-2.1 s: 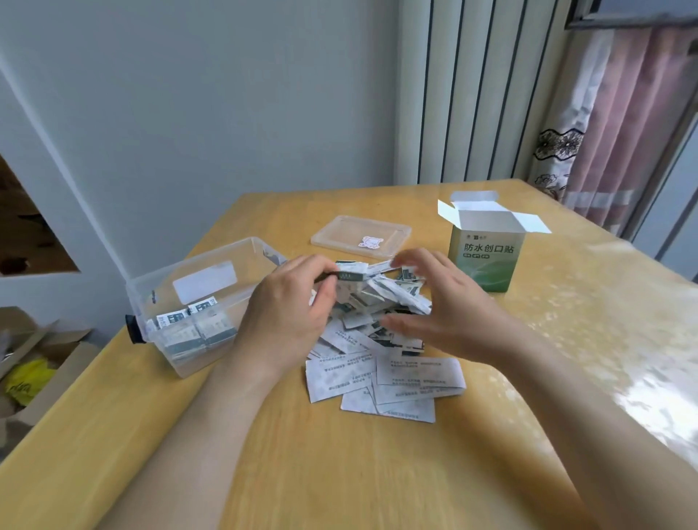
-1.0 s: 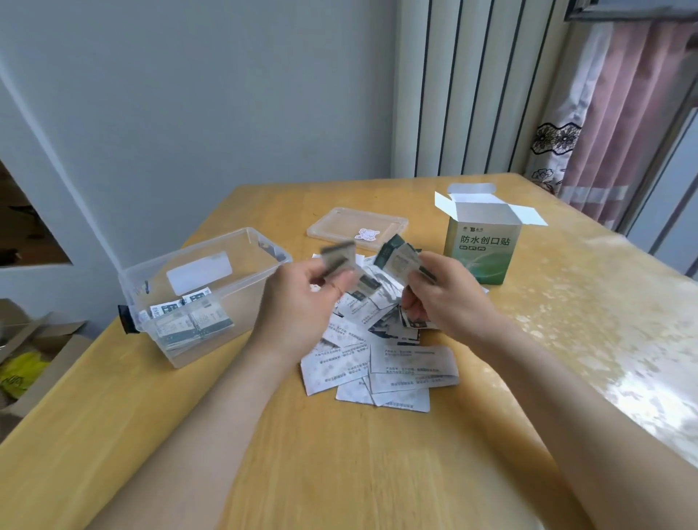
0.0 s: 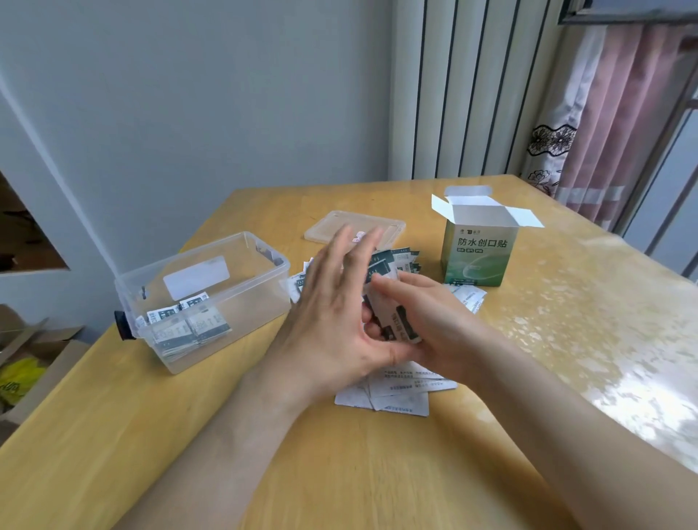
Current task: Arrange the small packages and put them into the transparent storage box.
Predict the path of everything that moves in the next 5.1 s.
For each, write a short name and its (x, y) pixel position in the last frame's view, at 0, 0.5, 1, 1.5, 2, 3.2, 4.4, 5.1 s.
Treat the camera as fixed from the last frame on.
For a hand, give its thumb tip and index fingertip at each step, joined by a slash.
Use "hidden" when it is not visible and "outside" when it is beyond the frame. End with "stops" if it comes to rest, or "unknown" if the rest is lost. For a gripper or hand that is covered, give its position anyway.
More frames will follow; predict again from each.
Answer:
stack of green and white bandage packets: (388, 301) (389, 312) (410, 279) (399, 285) (373, 296) (409, 273) (378, 301) (385, 304)
left hand: (424, 351)/(386, 228) (421, 363)/(401, 247) (416, 395)/(407, 342) (391, 351)/(402, 344) (338, 291)/(381, 265) (362, 279)/(362, 296) (395, 352)/(411, 279) (384, 279)/(394, 274)
right hand: (367, 279)/(366, 294) (361, 285)/(346, 295) (412, 285)/(431, 305) (392, 283)/(404, 310) (372, 283)/(357, 303) (387, 253)/(390, 286) (355, 316)/(352, 321) (376, 261)/(366, 328)

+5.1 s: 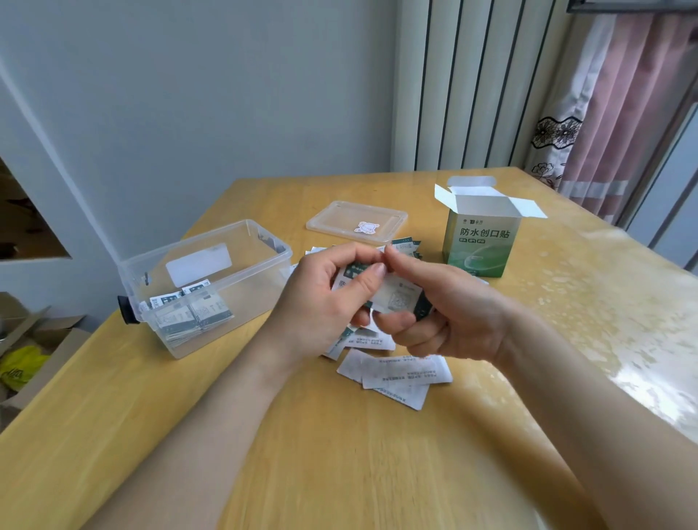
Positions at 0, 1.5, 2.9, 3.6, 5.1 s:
stack of green and white bandage packets: (387, 291) (373, 284) (222, 224) (212, 279) (233, 288)
left hand: (386, 266)/(397, 261) (418, 352)/(391, 211) (199, 255)/(196, 277) (155, 288)/(193, 309) (382, 314)/(356, 290)
right hand: (378, 247)/(367, 314) (360, 284)/(354, 270) (207, 233)/(223, 219) (226, 287)/(236, 271) (393, 301)/(388, 277)

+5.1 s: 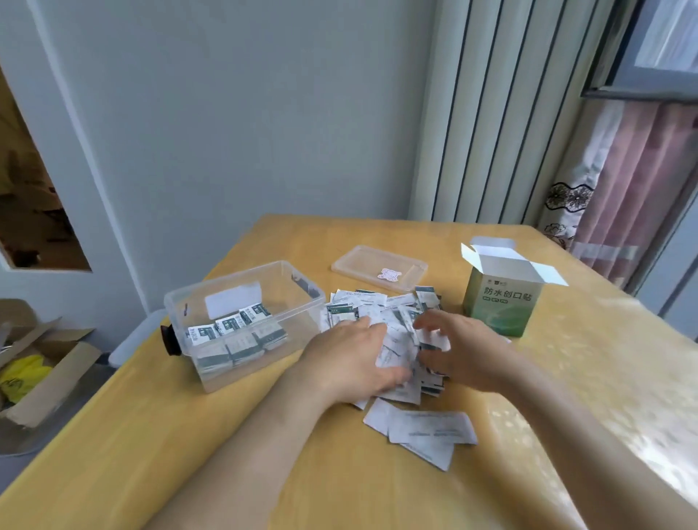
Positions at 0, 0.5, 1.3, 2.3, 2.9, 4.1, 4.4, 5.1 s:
stack of green and white bandage packets: hidden (394, 343) (419, 310) (431, 320) (418, 331) (423, 337) (425, 345) (432, 344)
left hand: (408, 366)/(381, 339) (383, 346)/(379, 348) (364, 311)/(365, 307) (383, 337)/(379, 348) (407, 332)/(409, 283) (393, 328)/(396, 319) (408, 329)/(411, 341) (441, 388)/(442, 316)
right hand: (417, 354)/(412, 328) (399, 353)/(386, 330) (420, 312)/(410, 320) (441, 337)/(430, 336) (402, 317)/(391, 328) (401, 304)/(398, 318) (407, 300)/(390, 329) (439, 290)/(396, 322)

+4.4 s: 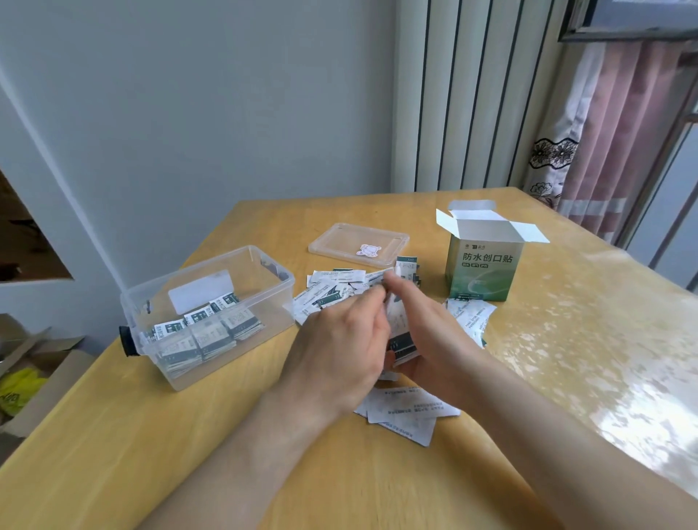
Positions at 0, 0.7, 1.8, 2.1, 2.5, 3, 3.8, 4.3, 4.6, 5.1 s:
stack of green and white bandage packets: (398, 319) (407, 317) (388, 307) (442, 271) (433, 272) (419, 269) (418, 292) (391, 294) (388, 295) (369, 328)
left hand: (378, 304)/(384, 316) (418, 362)/(415, 287) (426, 355)/(386, 251) (382, 340)/(352, 293) (344, 316)/(344, 337) (364, 298)/(359, 289) (399, 325)/(420, 276) (381, 300)/(384, 268) (386, 300)/(383, 253) (347, 285)/(352, 302)
right hand: (377, 273)/(361, 306) (411, 260)/(369, 298) (371, 308)/(362, 325) (440, 277)/(440, 298) (434, 279)/(430, 297) (383, 290)/(395, 290) (406, 269)/(389, 277) (381, 269)/(359, 296) (369, 296)/(368, 316) (354, 293)/(358, 312)

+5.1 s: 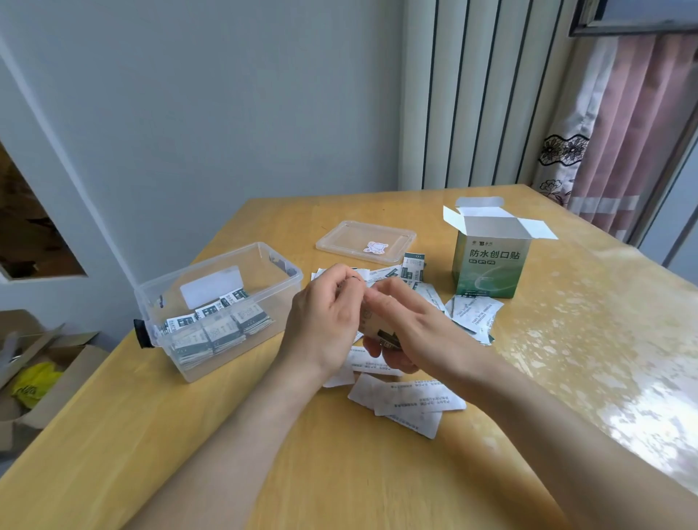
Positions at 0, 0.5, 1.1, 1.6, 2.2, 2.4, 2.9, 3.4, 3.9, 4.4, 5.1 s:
stack of green and white bandage packets: (376, 322) (378, 319) (366, 320) (348, 344) (379, 310) (374, 308) (301, 278) (218, 234) (230, 241) (240, 285) (248, 289)
left hand: (354, 280)/(359, 297) (377, 268)/(378, 288) (360, 261)/(360, 288) (347, 281)/(341, 301) (406, 355)/(413, 266) (404, 355)/(405, 270) (281, 270)/(295, 257) (216, 258)/(217, 239) (226, 262)/(231, 243) (210, 296)/(246, 305) (249, 289)/(248, 293)
right hand: (361, 288)/(365, 307) (366, 288)/(351, 316) (364, 313)/(346, 344) (330, 361)/(364, 358) (372, 309)/(354, 299) (369, 320)/(348, 298) (320, 299)/(319, 276) (261, 232)/(253, 228) (257, 236)/(253, 233) (266, 265)/(254, 280) (255, 239)/(243, 245)

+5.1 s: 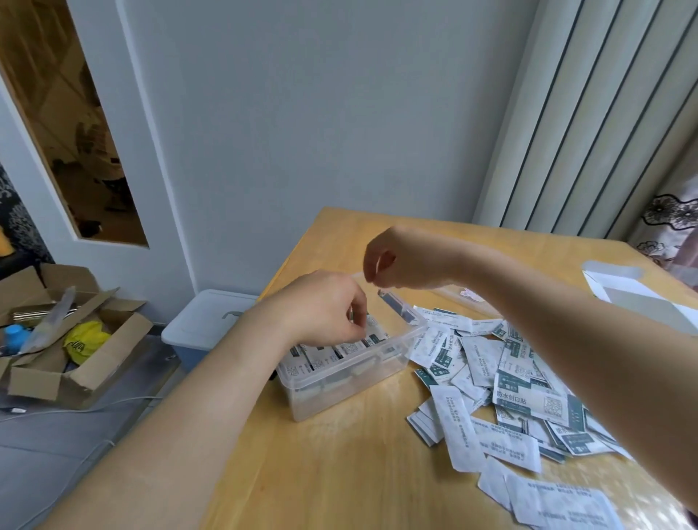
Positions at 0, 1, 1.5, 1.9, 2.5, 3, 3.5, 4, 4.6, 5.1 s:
stack of green and white bandage packets: (372, 332) (387, 338) (394, 344) stops
stack of green and white bandage packets: (537, 402) (537, 402) (517, 404) (571, 373) (566, 383) (561, 379) (564, 383) (530, 418) (553, 384) (516, 385)
left hand: (364, 328)/(362, 331) (391, 324)/(372, 315) (492, 393)/(461, 374) (455, 388)/(459, 386) (514, 376)/(508, 358) (533, 394)/(523, 399) (539, 386)/(535, 388) (516, 348)/(525, 337) (473, 435)/(452, 380) (472, 432)/(461, 379)
right hand: (379, 276)/(367, 281) (447, 305)/(447, 303) (526, 395)/(511, 367) (556, 369)/(547, 364) (528, 370)/(520, 359) (547, 358)/(528, 362) (552, 356)/(523, 363) (507, 377)/(473, 388) (538, 373)/(522, 388) (521, 398)/(535, 421)

